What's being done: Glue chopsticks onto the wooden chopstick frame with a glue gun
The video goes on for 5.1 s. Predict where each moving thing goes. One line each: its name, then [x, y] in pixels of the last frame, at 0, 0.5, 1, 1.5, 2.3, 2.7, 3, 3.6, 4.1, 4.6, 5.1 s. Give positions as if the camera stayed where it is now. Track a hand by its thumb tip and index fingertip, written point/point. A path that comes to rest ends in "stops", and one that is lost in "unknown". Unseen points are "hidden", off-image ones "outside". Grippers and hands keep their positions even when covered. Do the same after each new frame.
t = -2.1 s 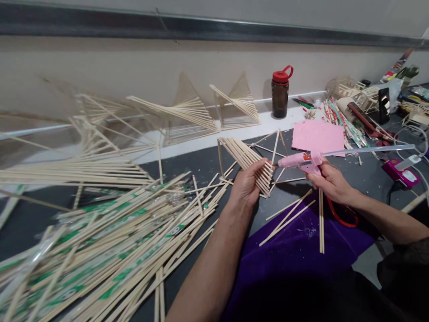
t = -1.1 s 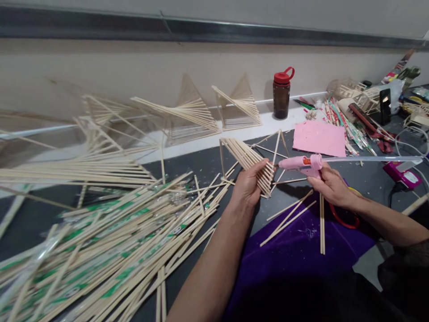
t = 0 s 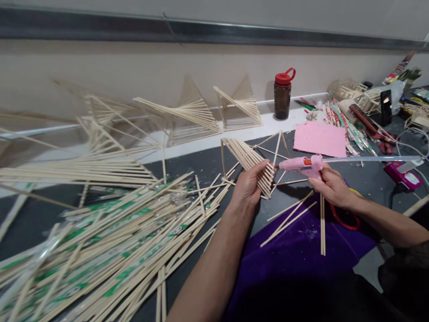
pink hot glue gun: [306, 165] [307, 166] [309, 163] [319, 163] [336, 140] [334, 146] stops
left hand: [269, 162]/[268, 162] [269, 162]/[268, 161] [271, 161]/[268, 161] [270, 163]/[268, 162] [270, 162]/[269, 163] [272, 162]/[269, 163] [273, 162]/[268, 162] [273, 161]/[267, 163] [273, 161]/[268, 163] [272, 162]/[267, 163] [266, 172]/[263, 170]
right hand: [310, 179]/[312, 181] [309, 180]/[308, 178] [314, 179]/[315, 182] [322, 177]/[321, 180] [335, 146]/[341, 152] [286, 170]/[282, 171] [273, 169]/[275, 171] [273, 169]/[276, 173] [277, 170]/[275, 174] [276, 176]/[277, 174] [282, 165]/[280, 165]

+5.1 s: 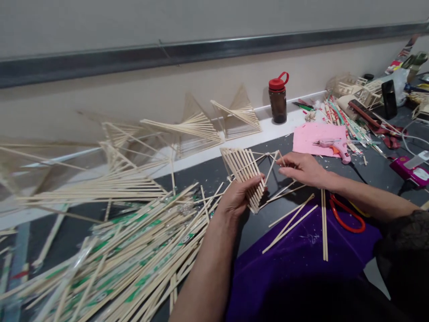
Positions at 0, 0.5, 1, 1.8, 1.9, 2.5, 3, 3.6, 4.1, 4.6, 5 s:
wooden chopstick frame with fanned slats: [254, 176] [254, 176] [252, 177] [253, 177] [253, 178] [262, 167] [262, 161] [261, 166] [260, 167] [257, 168] [253, 169]
left hand: [265, 178]/[262, 177] [260, 185]/[257, 184] [259, 186]/[257, 185] [259, 186]/[258, 185] [259, 186]/[257, 185] [240, 171]/[236, 166] [242, 170]/[244, 168] [233, 169]/[235, 166] [219, 181]/[218, 173] [265, 205]/[262, 198] [262, 176]/[259, 171]
right hand: [279, 170]/[277, 171] [268, 152]/[264, 154] [253, 154]/[251, 155] [249, 155]/[250, 160] [250, 155]/[251, 160] [267, 145]/[270, 149] [273, 145]/[277, 151] [269, 154]/[274, 159] [269, 154]/[275, 160] [269, 157]/[271, 163] [268, 159]/[269, 166]

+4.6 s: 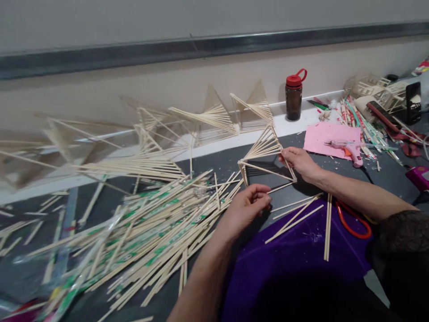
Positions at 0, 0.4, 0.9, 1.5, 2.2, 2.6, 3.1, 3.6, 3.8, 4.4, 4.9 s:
pink hot glue gun: [347, 148] [347, 148] [347, 148] [347, 148] [344, 145] [345, 147] [351, 133] [320, 147] [313, 150] [309, 151] [308, 151]
left hand: [272, 198]/[269, 192] [271, 171]/[269, 165] [273, 153]/[271, 156] stops
right hand: [280, 152]/[280, 158] [278, 155]/[278, 161] [279, 153]/[280, 163] [279, 152]/[283, 165] [335, 142]/[336, 150] [348, 154]/[354, 158] [359, 139]/[359, 141] [318, 160]/[315, 158] [313, 164]/[315, 170] [312, 164]/[318, 175] [311, 166]/[319, 178]

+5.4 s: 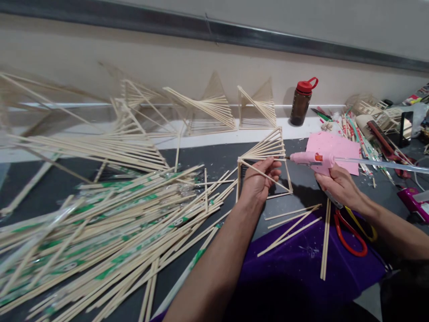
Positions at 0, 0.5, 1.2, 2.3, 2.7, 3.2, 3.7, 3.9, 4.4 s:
pink hot glue gun: [316, 160] [317, 160] [316, 161] [338, 158] [344, 158] stops

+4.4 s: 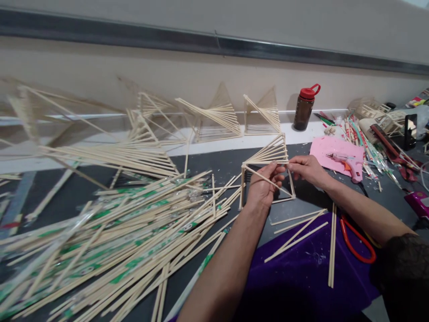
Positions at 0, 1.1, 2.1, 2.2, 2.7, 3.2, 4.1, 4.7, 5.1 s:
left hand: [280, 160]/[280, 165] [280, 159]/[279, 165] [280, 161]/[279, 165] [280, 161]/[279, 165] [278, 162]/[279, 164] [284, 185]/[284, 173] [250, 179]/[258, 181] [255, 174]/[258, 182] [253, 174]/[255, 185]
right hand: [286, 166]/[286, 171] [290, 163]/[288, 165] [287, 162]/[289, 169] [287, 162]/[289, 169] [286, 173]/[285, 173] [292, 166]/[294, 172] [298, 170]/[296, 175] [295, 170]/[295, 176] [294, 170]/[295, 177]

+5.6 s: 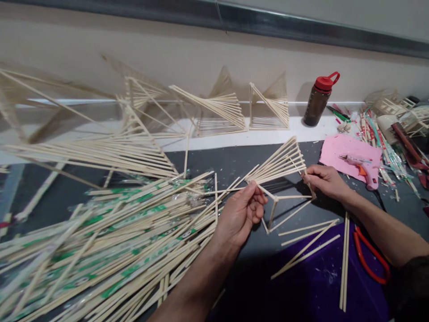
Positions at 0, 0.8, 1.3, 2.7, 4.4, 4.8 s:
wooden chopstick frame with fanned slats: [280, 177] [280, 179] [285, 178] [280, 181] [273, 185] [278, 186]
left hand: [259, 179]/[261, 191] [248, 175]/[252, 189] [252, 187]/[251, 178] [258, 176]/[256, 173] [258, 175]/[254, 170] [261, 176]/[258, 171]
right hand: [305, 178]/[304, 183] [305, 180]/[305, 187] [308, 183]/[308, 184] [316, 172]/[311, 175] [299, 168]/[299, 169] [301, 170]/[304, 173]

